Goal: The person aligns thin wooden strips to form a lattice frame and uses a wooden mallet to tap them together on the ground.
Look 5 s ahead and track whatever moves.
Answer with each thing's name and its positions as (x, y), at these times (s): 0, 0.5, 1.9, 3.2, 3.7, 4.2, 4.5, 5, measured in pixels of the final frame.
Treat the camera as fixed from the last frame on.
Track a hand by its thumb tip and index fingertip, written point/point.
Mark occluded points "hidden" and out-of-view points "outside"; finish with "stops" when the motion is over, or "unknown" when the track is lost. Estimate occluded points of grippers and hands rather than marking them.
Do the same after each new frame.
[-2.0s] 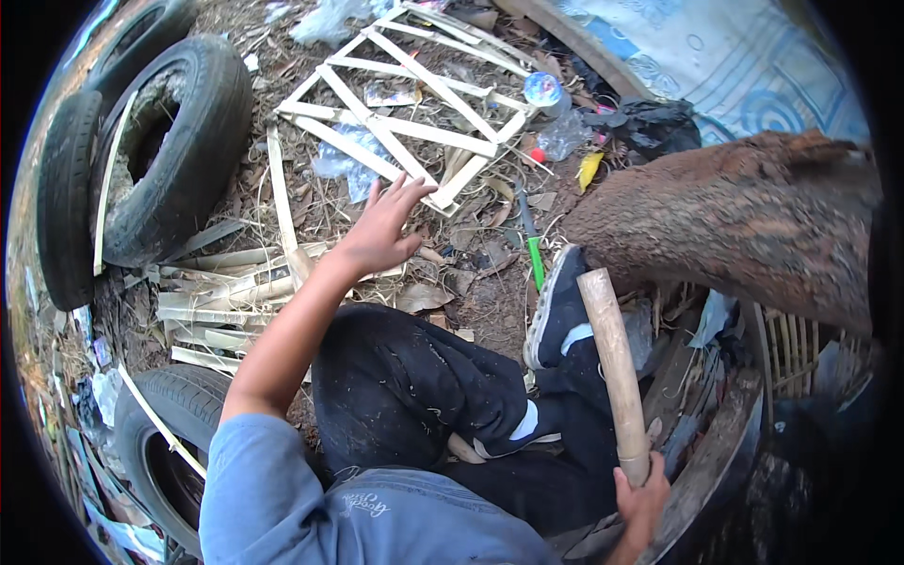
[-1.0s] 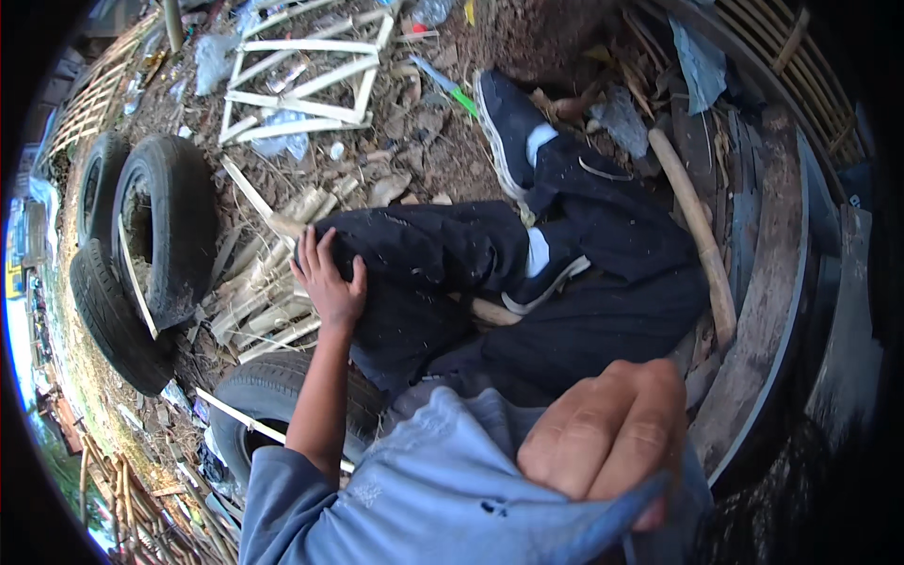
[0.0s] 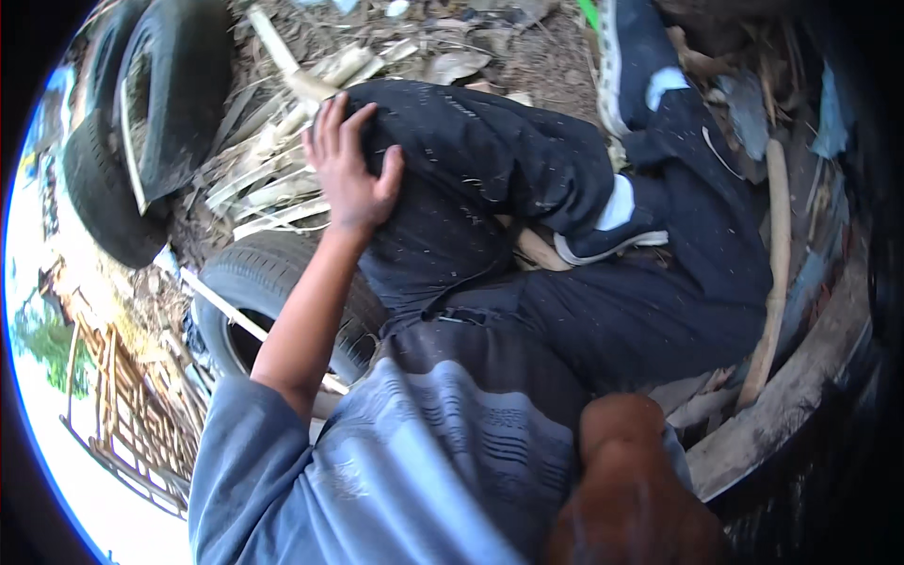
bamboo strip lattice frame: outside outside outside outside outside outside (210, 14) (349, 49)
left hand: (395, 144)/(371, 104) (410, 135)/(389, 94) (241, 12)/(261, 14) (181, 313)/(222, 273) (165, 299)/(198, 266) (208, 347)/(221, 290) (272, 279)/(289, 249) (339, 253)/(346, 228)
right hand: outside/(513, 531) (592, 376)/(596, 210) (643, 203)/(635, 171) outside outside unknown

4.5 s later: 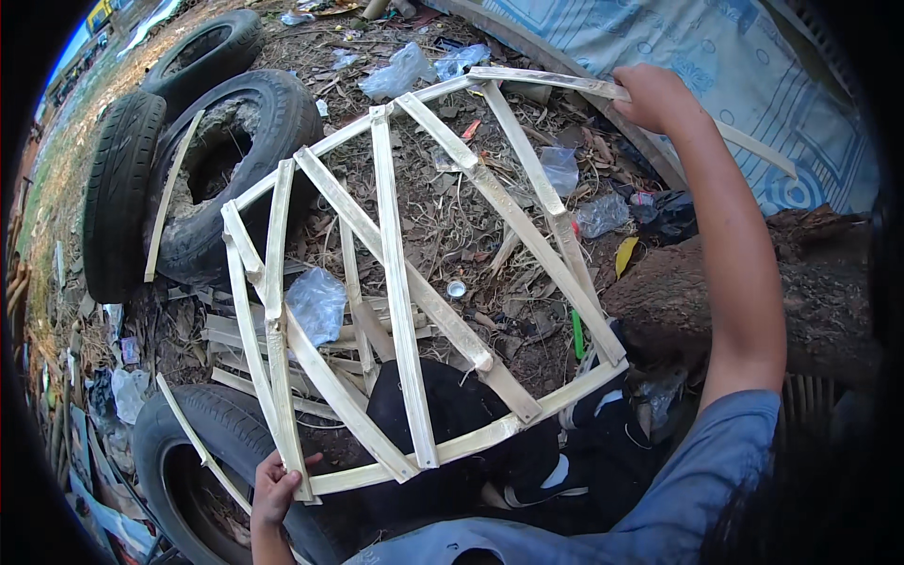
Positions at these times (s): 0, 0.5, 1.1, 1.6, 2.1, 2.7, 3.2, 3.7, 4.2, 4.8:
bamboo strip lattice frame: (407, 282) (440, 338) (449, 337) (448, 328) (461, 249) (468, 279) (483, 291) (445, 296) (442, 299) (436, 294)
left hand: (297, 476)/(302, 449) (344, 469)/(349, 448) (335, 462)/(332, 434) (338, 479)/(325, 442) (285, 333)/(293, 301) (287, 317)/(266, 284) (415, 459)/(379, 403) (420, 452)/(383, 394) (423, 382)/(433, 392) (408, 381)/(420, 384)
right hand: (618, 103)/(624, 90) (535, 255)/(557, 242) (585, 352)/(604, 337) (584, 348)/(582, 354) (571, 333)/(570, 330) (560, 357)/(556, 350) (578, 366)/(559, 356) (558, 378)/(544, 368) (565, 387)/(557, 365) (455, 342)/(441, 323)

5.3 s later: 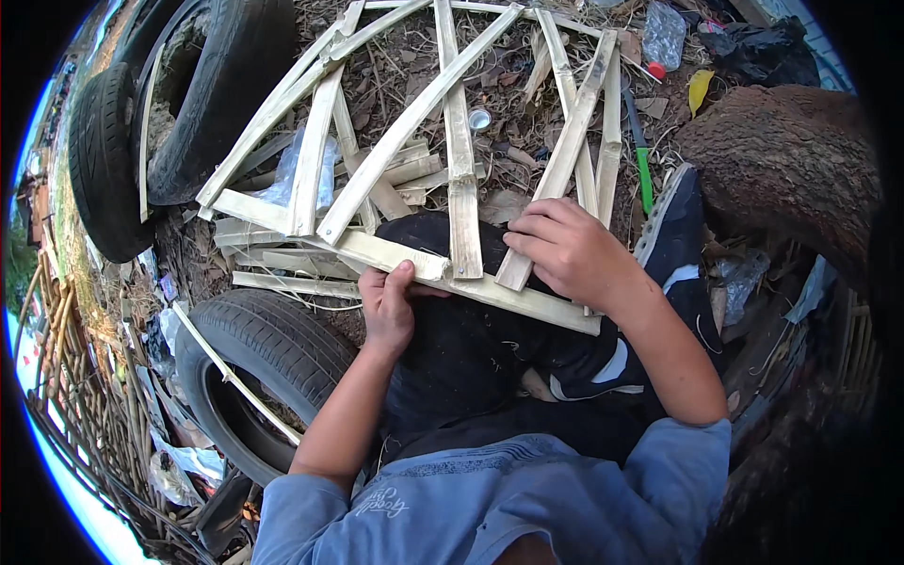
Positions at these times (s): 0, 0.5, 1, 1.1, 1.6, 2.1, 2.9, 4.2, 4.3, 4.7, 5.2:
bamboo strip lattice frame: (431, 141) (440, 136) (438, 126) (438, 129) (485, 23) (493, 36) stops
left hand: (403, 262)/(415, 252) (393, 253)/(413, 247) (399, 253)/(420, 255) (398, 261)/(419, 258) (418, 157)/(442, 156) (465, 146)/(465, 158) (469, 141)/(472, 157) (466, 140)/(469, 158) (468, 139)/(471, 158) (463, 153)/(460, 157) (515, 337)/(508, 304)
right hand: (533, 259)/(511, 239) (526, 257)/(506, 233) (619, 209)/(622, 197) (608, 213)/(594, 205) (654, 125)/(650, 106) (598, 128)/(608, 117) (536, 145)/(540, 160) (532, 143)/(533, 156) (534, 141)/(535, 157) (578, 261)/(590, 243) (683, 434)/(708, 398)

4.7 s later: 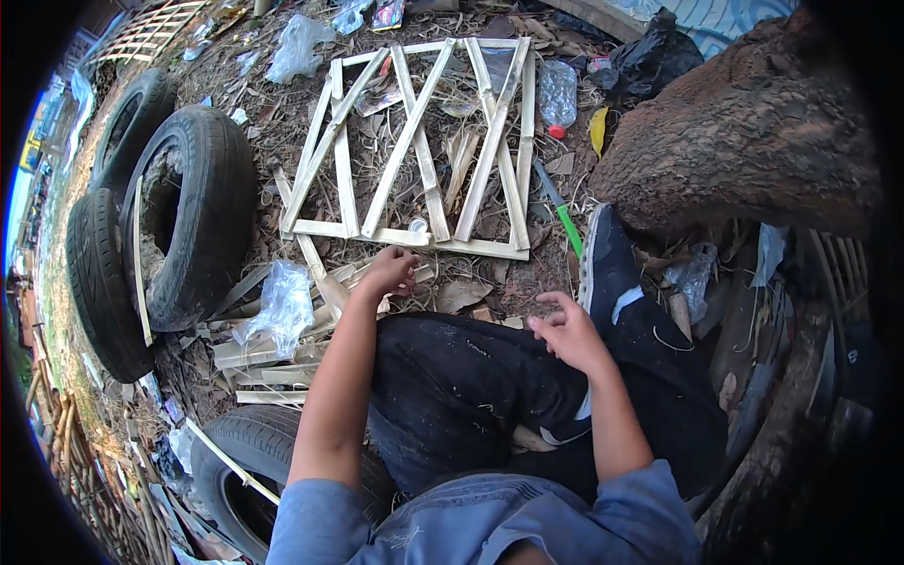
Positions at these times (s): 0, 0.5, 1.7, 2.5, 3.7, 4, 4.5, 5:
left hand: (416, 258)/(415, 262) (468, 391)/(453, 367) (387, 361)/(374, 352) (384, 357)/(379, 356) (390, 366)/(383, 364) (358, 283)/(349, 278) (289, 148)/(292, 146) (292, 145)/(294, 141)
right hand: (529, 323)/(538, 304) (671, 432)/(684, 393) (593, 563)/(566, 550) outside (498, 397)/(496, 370) (515, 412)/(518, 406) (505, 378)/(513, 390) (508, 378)/(516, 391)

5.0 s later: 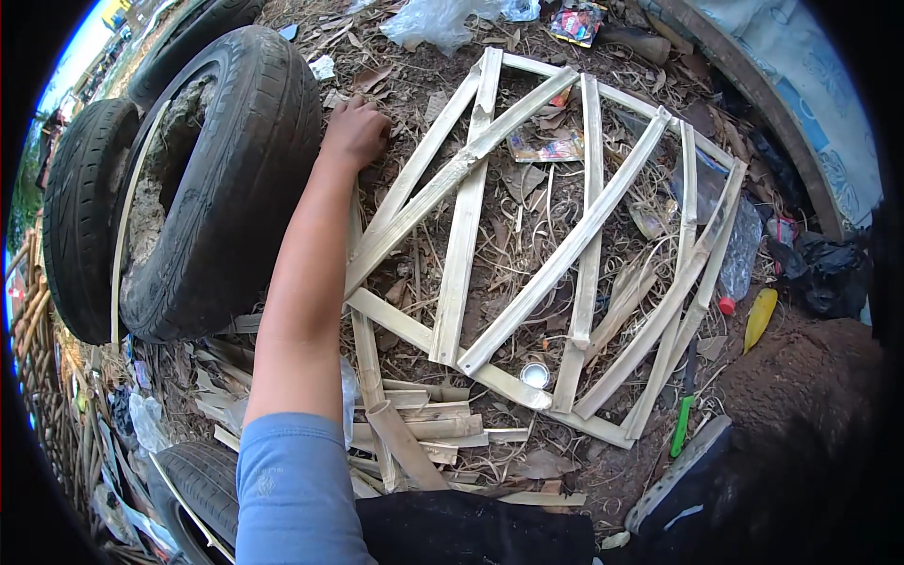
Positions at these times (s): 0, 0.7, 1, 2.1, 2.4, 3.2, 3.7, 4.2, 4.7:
bamboo strip lattice frame: (551, 247) (551, 247) (551, 247) (551, 247) (551, 247) (573, 199) (562, 218) stops
left hand: (378, 140)/(382, 134) (364, 132)/(356, 121) (333, 130)/(323, 125) (531, 431)/(492, 406) (547, 381)/(524, 371) (535, 330)/(530, 315) (514, 353)/(494, 365) (532, 377)/(530, 349) (509, 361)/(479, 342)
right hand: (536, 539)/(537, 552) outside outside (566, 453)/(568, 447) (576, 440)/(576, 434) (658, 381)/(655, 387) (632, 343)/(630, 339) (625, 344)/(622, 349) (589, 350)/(588, 353)

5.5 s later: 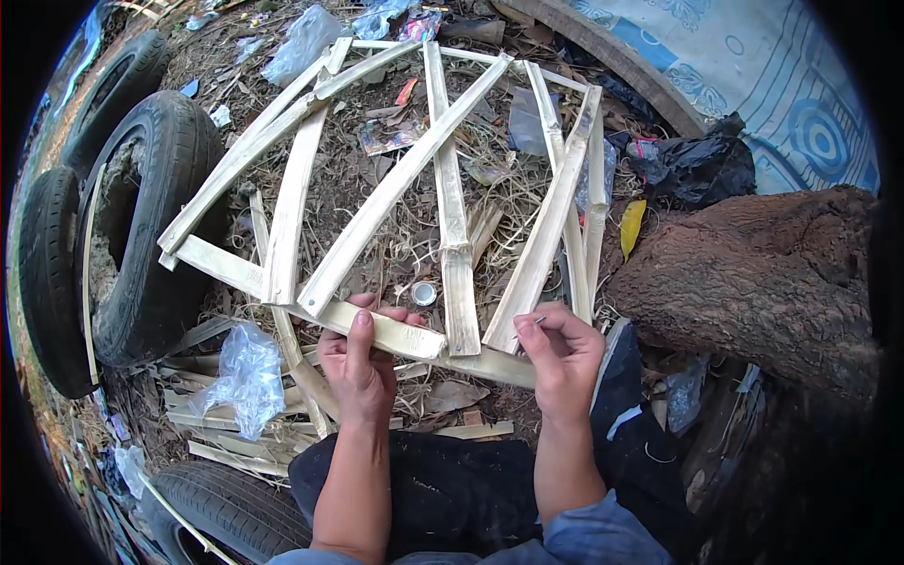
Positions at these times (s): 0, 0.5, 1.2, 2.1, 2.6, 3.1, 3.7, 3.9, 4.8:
bamboo strip lattice frame: (417, 198) (372, 315) (430, 185) (441, 202) (443, 211) (438, 218) (432, 226) (432, 225) (432, 234)
small metal nail: (531, 323) (489, 442) (473, 289) (470, 305) (466, 313) (463, 312) (462, 312) (464, 313) (473, 317)
left hand: (356, 310)/(362, 290) (290, 425)/(296, 397) (379, 272)/(383, 280) (411, 301)/(388, 317) (424, 321)/(416, 304) (440, 315)/(445, 298) (438, 317)/(453, 301) (431, 311)/(446, 293) (463, 323)/(466, 311)
right hand: (518, 324)/(519, 322) (476, 437)/(473, 432) (471, 293)/(469, 295) (470, 308)/(474, 308) (467, 316)/(468, 315) (465, 316)/(465, 312) (467, 318)/(469, 316) stops

